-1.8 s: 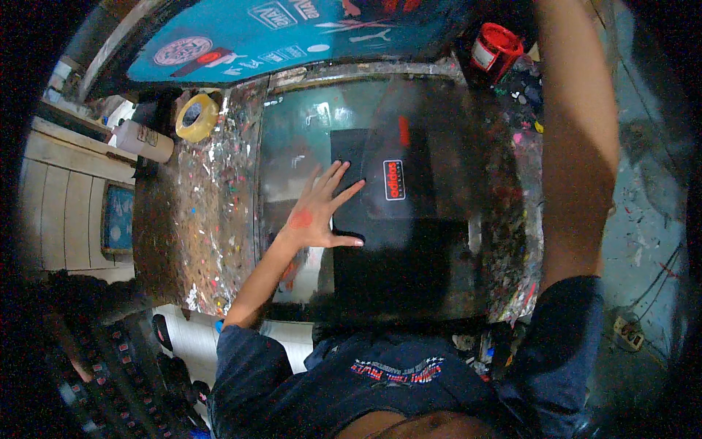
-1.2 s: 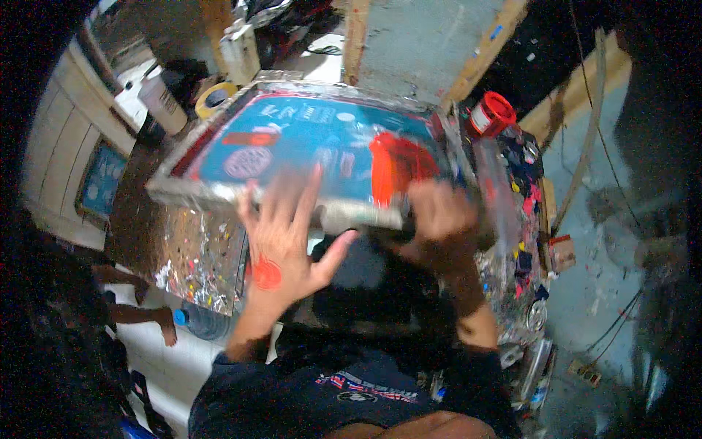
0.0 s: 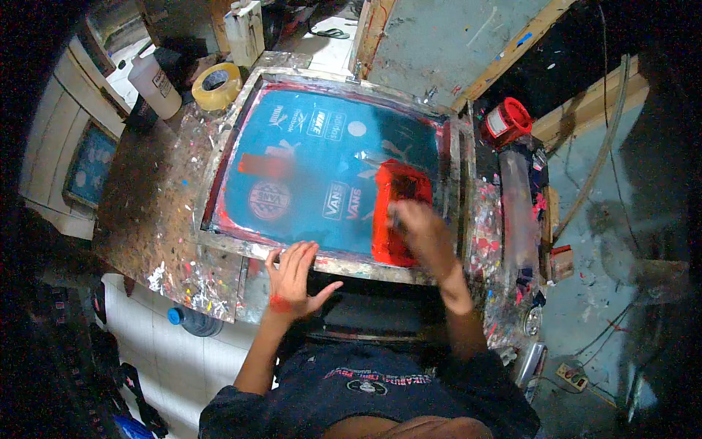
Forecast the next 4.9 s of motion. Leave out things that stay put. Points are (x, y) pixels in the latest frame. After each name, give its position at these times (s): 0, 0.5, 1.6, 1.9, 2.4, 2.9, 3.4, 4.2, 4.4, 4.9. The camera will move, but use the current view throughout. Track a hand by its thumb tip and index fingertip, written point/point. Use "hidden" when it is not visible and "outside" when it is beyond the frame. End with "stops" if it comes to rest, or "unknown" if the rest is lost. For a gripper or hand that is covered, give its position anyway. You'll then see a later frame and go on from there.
blue screen-printing frame: (329, 170) (338, 159) (378, 43) (391, 54) (392, 43) (402, 46) (396, 42) (395, 44) (378, 116) (344, 175)
clear film with red logos: (518, 214) (518, 214) (518, 214) (521, 202) (428, 195) (420, 189) (420, 189) (469, 198) (484, 201) (524, 211)
black fabric panel with adidas logo: hidden hidden (375, 239) (375, 239) (375, 239) (385, 245) (398, 250) (447, 269) stops
left hand: (336, 284)/(313, 245) (328, 242)/(304, 205) (438, 208)/(435, 172) (503, 293)/(511, 271) (378, 255)/(402, 196) (353, 266)/(379, 206) unknown
right hand: (392, 224)/(396, 203) (399, 256)/(430, 212) (480, 40)/outside (481, 47)/(509, 7) (480, 28)/(507, 5) (486, 27)/(505, 4) (481, 17)/outside (483, 39)/(512, 9) (432, 177)/(471, 120) (387, 228)/(398, 212)

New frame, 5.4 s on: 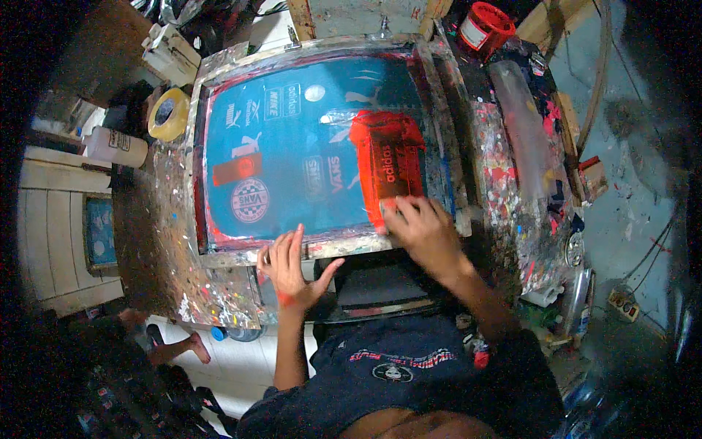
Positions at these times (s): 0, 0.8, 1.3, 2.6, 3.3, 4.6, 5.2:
blue screen-printing frame: (309, 148) (268, 25) (268, 13) outside outside outside (258, 125)
clear film with red logos: (522, 130) (522, 130) (522, 130) (426, 144) (566, 160) stops
black fabric panel with adidas logo: (384, 280) (381, 206) (203, 228) hidden hidden hidden hidden
black fabric panel with adidas logo: hidden hidden (379, 204) (379, 204) hidden (380, 205) (386, 286)
left hand: (338, 259)/(301, 226) (350, 148)/(330, 125) (166, 189)/(137, 191) (356, 227)/(360, 160) unknown
right hand: (389, 224)/(388, 202) outside outside outside unknown

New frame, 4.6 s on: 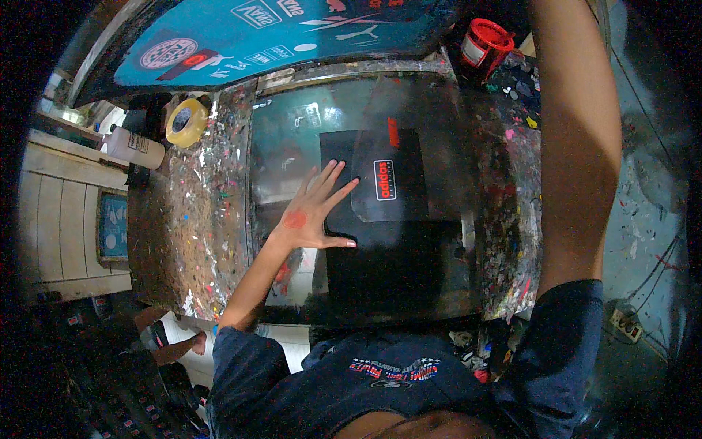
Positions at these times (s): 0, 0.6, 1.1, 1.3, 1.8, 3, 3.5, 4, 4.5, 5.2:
blue screen-printing frame: (269, 24) (254, 146) (305, 164) (312, 161) (309, 164) (297, 156) (259, 48) (251, 38) (266, 35) (261, 31)
clear film with red logos: (392, 154) (392, 154) (392, 154) (392, 154) (392, 154) (392, 154) (392, 154) (392, 154) (533, 145) (391, 154)
black fabric panel with adidas logo: (378, 219) (369, 295) (369, 295) (369, 295) (369, 295) (369, 295) (376, 219) (195, 239) (169, 261) hidden
small ink-covered squeegee: hidden hidden (379, 187) (382, 135) (400, 134) hidden hidden hidden hidden hidden
left hand: (353, 241)/(359, 179) (350, 228)/(269, 157) (339, 263)/(300, 225) (342, 263)/(308, 224) (344, 267)/(310, 231) (306, 247)/(267, 208) (342, 159)/(329, 141) (182, 183)/(156, 179) (530, 224)/(530, 209) (382, 231)/(376, 170)
right hand: outside (365, 173)/(388, 109) (373, 203)/(373, 178) (377, 137)/(384, 114) (389, 124)/(408, 112) (379, 244)/(378, 196) (343, 14)/outside outside outside outside

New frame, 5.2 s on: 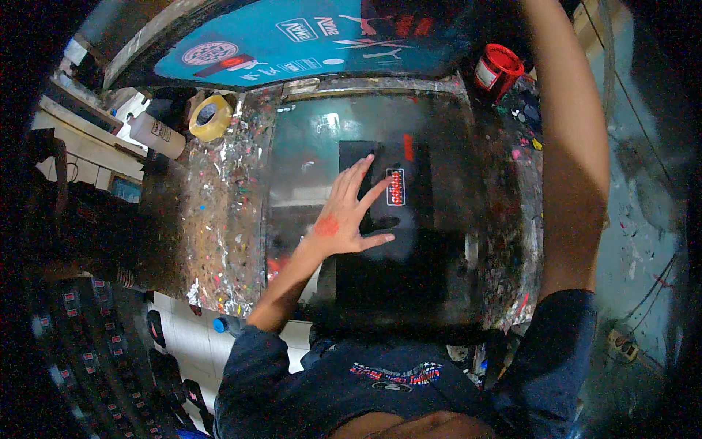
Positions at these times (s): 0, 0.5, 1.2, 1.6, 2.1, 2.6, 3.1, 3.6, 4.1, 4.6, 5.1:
blue screen-printing frame: (307, 38) (310, 35) (311, 35) (310, 36) (307, 120) (330, 165) (327, 166) (331, 167) (317, 151) (303, 48) (294, 49)
clear film with red logos: (406, 165) (528, 182) stops
black fabric panel with adidas logo: (389, 227) (389, 227) (389, 226) (390, 230) (376, 287) (376, 287) (376, 287) (376, 287) (376, 287) (384, 223) (199, 229)
small ink-covered squeegee: hidden hidden hidden hidden hidden (411, 208) (418, 157) (400, 220) hidden hidden hidden
right hand: outside outside outside outside (401, 164)/(421, 106) (401, 215)/(411, 194) (411, 144)/(435, 133) (393, 233)/(391, 214) (389, 232)/(393, 176) (371, 21)/outside outside

